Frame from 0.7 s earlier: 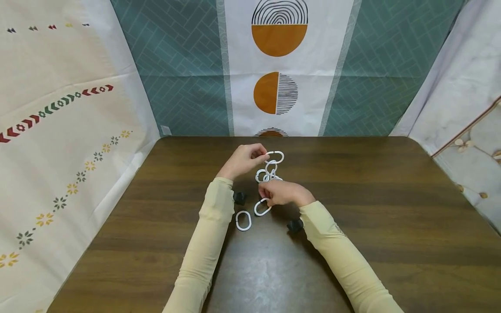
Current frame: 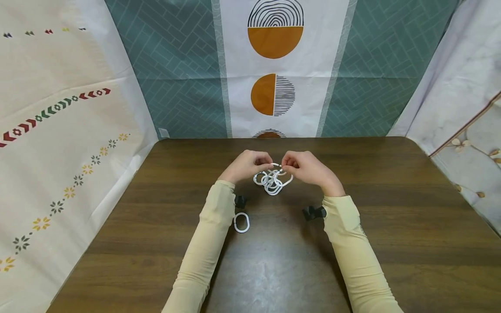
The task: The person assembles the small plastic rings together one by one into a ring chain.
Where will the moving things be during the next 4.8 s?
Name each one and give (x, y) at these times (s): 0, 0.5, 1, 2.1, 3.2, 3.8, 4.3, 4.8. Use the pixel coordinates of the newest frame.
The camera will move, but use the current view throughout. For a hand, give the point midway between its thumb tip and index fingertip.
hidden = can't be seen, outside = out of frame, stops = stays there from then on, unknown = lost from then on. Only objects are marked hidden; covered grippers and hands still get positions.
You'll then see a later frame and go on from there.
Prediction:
white plastic ring: (285, 177) (284, 173) (284, 169) (277, 162) (273, 159) stops
white plastic ring: (242, 223) (242, 223) (242, 223) (242, 223) (241, 222) (251, 227) (262, 206) (280, 169)
left hand: (270, 167) (272, 167) (275, 165) (269, 163) (264, 161) stops
right hand: (281, 168) (285, 165) (285, 161) (284, 160) (242, 216) (247, 219) (257, 199) (276, 163)

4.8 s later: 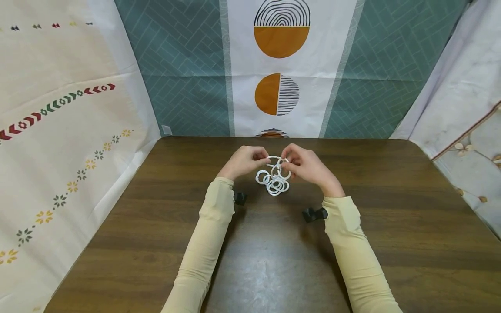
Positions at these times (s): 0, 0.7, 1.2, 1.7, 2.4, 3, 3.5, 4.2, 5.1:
white plastic ring chain: (275, 180) (275, 180) (275, 181) (276, 180) (285, 177) (290, 177) (305, 174) (309, 176) (297, 176)
white plastic ring: (274, 161) (276, 164) (278, 164) (278, 167) (305, 147) (299, 147) (318, 138) (320, 141) (301, 150)
white plastic ring: (284, 169) (285, 160) (284, 161) (284, 156) (315, 134) (309, 133) (330, 124) (331, 127) (307, 136)
left hand: (267, 161) (268, 164) (271, 166) (273, 164) (270, 162) (268, 171) (264, 174) (263, 180) (257, 177)
right hand: (280, 162) (283, 154) (281, 158) (283, 150) (315, 133) (312, 137) (332, 127) (333, 130) (309, 140)

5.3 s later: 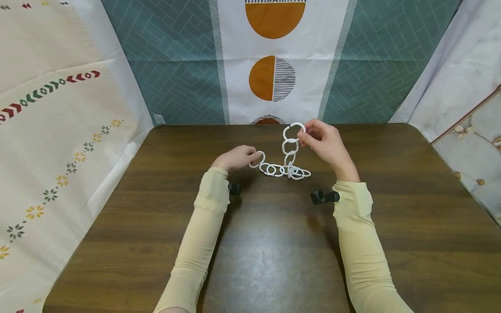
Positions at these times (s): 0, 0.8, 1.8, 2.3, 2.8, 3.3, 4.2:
white plastic ring chain: (290, 166) (286, 170) (283, 168) (282, 167) (282, 167) (275, 168) (269, 165)
white plastic ring: (294, 133) (283, 149) (283, 142) (282, 138) (285, 144) (267, 147) (251, 138)
white plastic ring: (257, 159) (266, 137) (277, 153) (277, 150) (270, 142) (266, 136) (244, 128)
left hand: (255, 159) (264, 139) (270, 144) (273, 154) (264, 143) (260, 134) (243, 123)
right hand: (298, 134) (284, 147) (285, 143) (285, 143) (288, 146) (284, 162) (293, 165)

